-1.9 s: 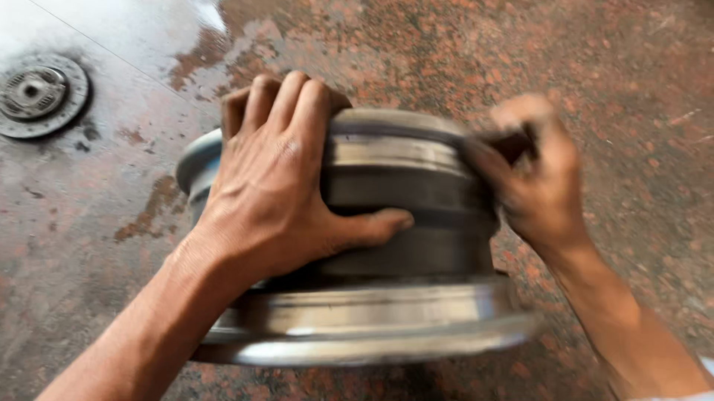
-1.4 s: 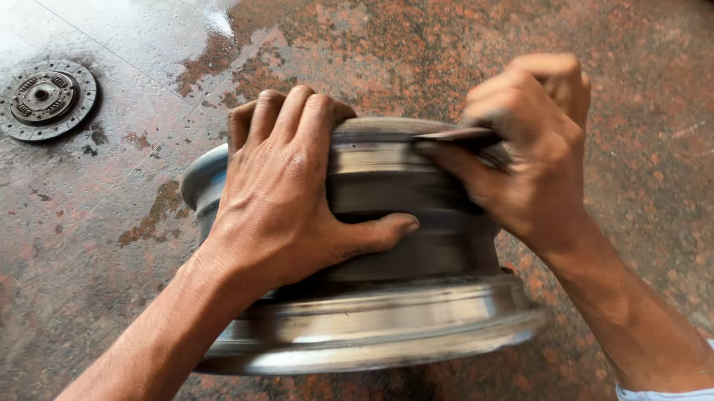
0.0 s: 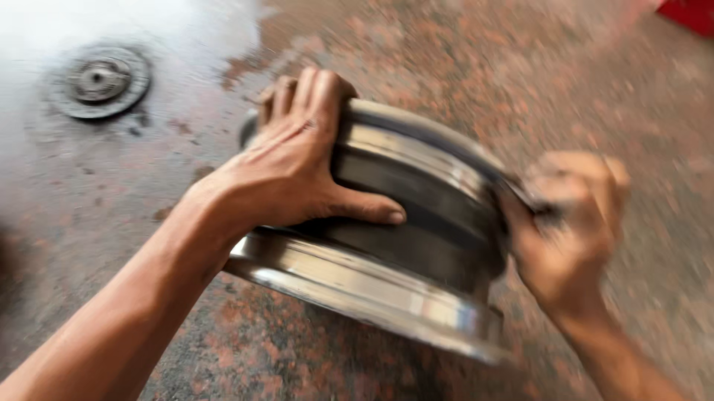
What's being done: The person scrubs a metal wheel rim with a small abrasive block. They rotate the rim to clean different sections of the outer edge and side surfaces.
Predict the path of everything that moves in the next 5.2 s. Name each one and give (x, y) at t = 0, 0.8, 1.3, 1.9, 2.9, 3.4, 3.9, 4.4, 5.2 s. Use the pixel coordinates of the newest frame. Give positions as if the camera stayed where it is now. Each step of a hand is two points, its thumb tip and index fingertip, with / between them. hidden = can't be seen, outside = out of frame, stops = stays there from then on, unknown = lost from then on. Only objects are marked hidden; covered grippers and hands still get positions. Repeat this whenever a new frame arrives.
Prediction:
silver metal wheel rim: (368, 223) (367, 228) (356, 232) (357, 230) (368, 223) (368, 223) (368, 223) (368, 223) (354, 216)
folded piece of sandpaper: (533, 204) (553, 214) (445, 128) (489, 163) (529, 174) (533, 176) (549, 172) (564, 206) (545, 207)
left hand: (385, 228)/(335, 108) (380, 236)/(342, 106) (401, 240)/(357, 109) (382, 229)/(346, 114) (513, 200)/(502, 157) (510, 156)/(489, 149) (475, 189)/(528, 174) (459, 201)/(519, 159) (440, 166)/(432, 108)
right hand: (488, 186)/(524, 195) (527, 209)/(549, 205) (429, 162)/(451, 115) (462, 174)/(470, 153) (550, 179)/(547, 152) (572, 198)/(557, 166) (611, 160)/(604, 134) (587, 175)/(582, 161) (505, 192)/(525, 196)

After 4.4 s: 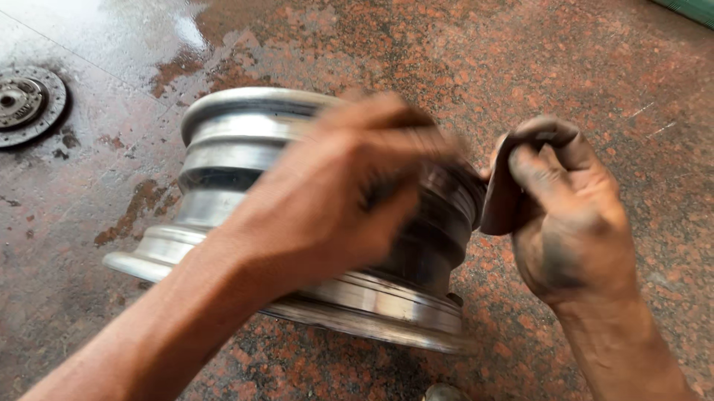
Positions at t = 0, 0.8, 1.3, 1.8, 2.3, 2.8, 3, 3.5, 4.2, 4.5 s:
silver metal wheel rim: (312, 217) (300, 214) (300, 219) (291, 222) (299, 209) (299, 218) (302, 218) (310, 222) (315, 220) (315, 218)
folded piece of sandpaper: (504, 184) (488, 187) (490, 187) (473, 187) (472, 163) (473, 179) (458, 161) (478, 168) (480, 166) (475, 158)
left hand: (402, 188)/(454, 141) (383, 155)/(368, 97) (374, 172)/(361, 101) (360, 171)/(349, 103) (365, 164)/(351, 92) (356, 227)/(352, 89) (359, 222)/(354, 86) (369, 214)/(355, 90) (361, 214)/(346, 85) (368, 209)/(349, 78)
right hand: (522, 152)/(517, 139) (450, 175)/(470, 177) (452, 169)/(483, 161) (436, 170)/(458, 175) (439, 156)/(463, 157) (428, 159)/(448, 162) (423, 151)/(443, 147) (426, 154)/(450, 157) (441, 151)/(472, 152) (433, 144)/(459, 143)

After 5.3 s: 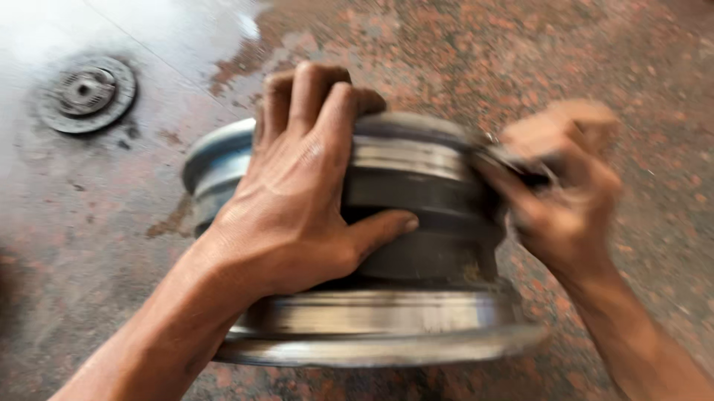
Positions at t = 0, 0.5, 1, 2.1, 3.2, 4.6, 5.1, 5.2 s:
silver metal wheel rim: (351, 243) (353, 239) (348, 247) (359, 253) (388, 270) (395, 267) (392, 272) (387, 275)
folded piece of sandpaper: (515, 167) (442, 152) (514, 172) (517, 166) (498, 136) (511, 128) (438, 148) (497, 133)
left hand: (400, 226)/(370, 94) (400, 223)/(374, 98) (406, 225)/(372, 101) (415, 233)/(369, 113) (335, 254)/(260, 171) (399, 238)/(306, 154) (402, 241)/(304, 157) (398, 247)/(297, 162)
right hand: (480, 161)/(500, 161) (431, 166)/(452, 161) (461, 159)/(488, 159) (467, 162)/(492, 150) (464, 151)/(477, 131) (460, 153)/(478, 138) (443, 167)/(454, 151) (466, 153)/(485, 139)

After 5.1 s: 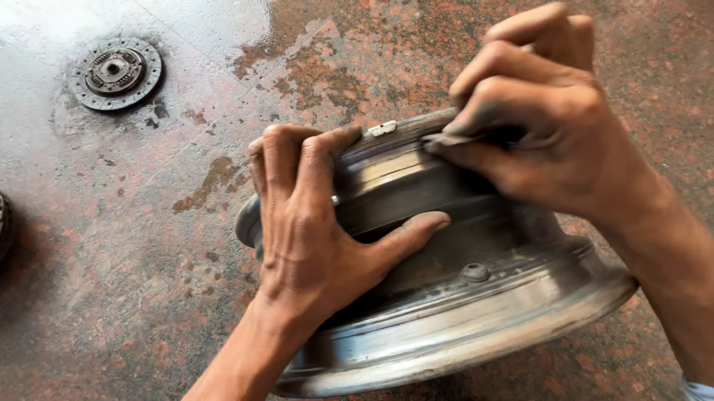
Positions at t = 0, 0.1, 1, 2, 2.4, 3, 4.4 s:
silver metal wheel rim: (422, 254) (418, 256) (413, 229) (404, 227) (402, 230) (413, 228) (402, 250)
folded piece of sandpaper: (474, 138) (536, 127) (531, 117) (532, 126) (552, 131) (515, 110) (464, 132)
left hand: (432, 225)/(346, 135) (429, 231)/(340, 140) (433, 200)/(357, 124) (450, 214)/(393, 104) (446, 201)/(383, 99) (440, 201)/(382, 101) (442, 216)/(375, 117)
right hand: (476, 157)/(491, 142) (501, 146)/(523, 132) (520, 131)/(533, 125) (493, 134)/(516, 127) (506, 133)/(533, 129) (497, 129)/(516, 116) (451, 150)/(475, 136)

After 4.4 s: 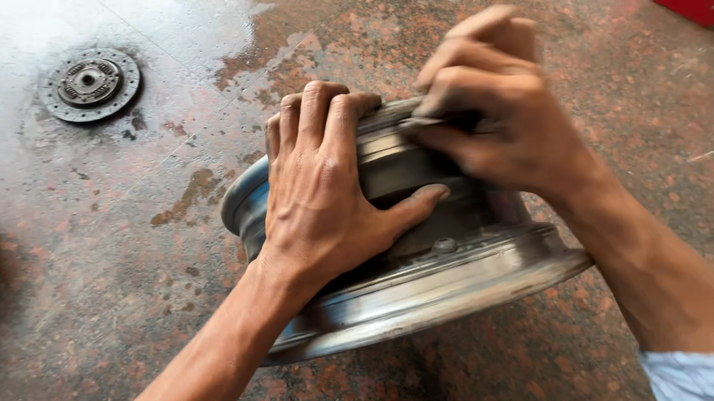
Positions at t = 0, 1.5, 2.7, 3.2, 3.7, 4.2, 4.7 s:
silver metal wheel rim: (393, 228) (416, 208) (402, 207) (403, 215) (406, 223) (407, 204) (402, 209)
folded piece of sandpaper: (446, 120) (392, 42) (322, 104) (322, 96) (370, 46) (324, 94) (320, 97)
left hand: (429, 195)/(364, 103) (332, 154)/(315, 147) (314, 184)/(292, 186) (309, 191)/(290, 187) (315, 185)/(299, 186) (313, 171)/(295, 170) (317, 169)/(299, 159)
right hand: (435, 138)/(456, 123) (405, 82)/(377, 45) (361, 151)/(333, 107) (362, 140)/(329, 88) (385, 109)/(350, 73) (361, 141)/(332, 110) (372, 120)/(333, 77)

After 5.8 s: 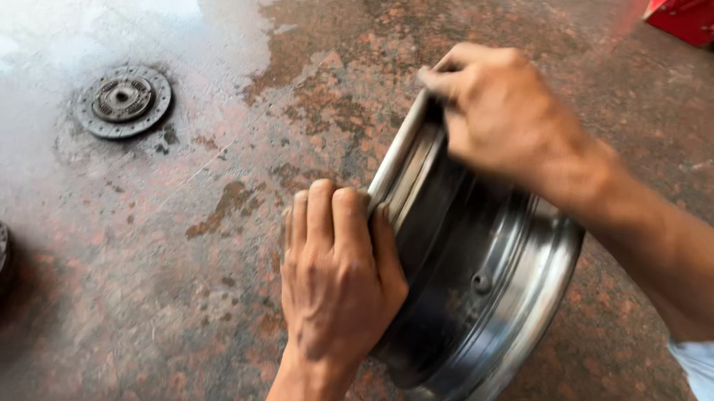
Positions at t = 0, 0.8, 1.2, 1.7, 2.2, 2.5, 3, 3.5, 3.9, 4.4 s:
silver metal wheel rim: (469, 251) (476, 235) (490, 240) (488, 248) (488, 238) (489, 232) (487, 236) (496, 236) (491, 240) (488, 246)
folded piece of sandpaper: (435, 82) (421, 105) (409, 111) (422, 114) (411, 139) (409, 168) (408, 120) (429, 116) (411, 86) (425, 161)
left hand: (377, 219)/(361, 219) (389, 176)/(385, 152) (401, 207)/(394, 158) (391, 249)/(389, 190) (393, 250)/(389, 189) (395, 250)/(388, 191) (405, 258)/(388, 194) (403, 274)/(390, 214) (406, 281)/(390, 227) (404, 271)/(386, 219)
right hand: (439, 121)/(416, 84) (445, 162)/(418, 116) (425, 155)/(421, 114) (439, 196)/(430, 124) (443, 219)/(420, 157) (445, 242)/(422, 173) (425, 189)/(425, 170) (449, 221)/(440, 161) (436, 171)/(421, 124) (434, 207)/(421, 138)

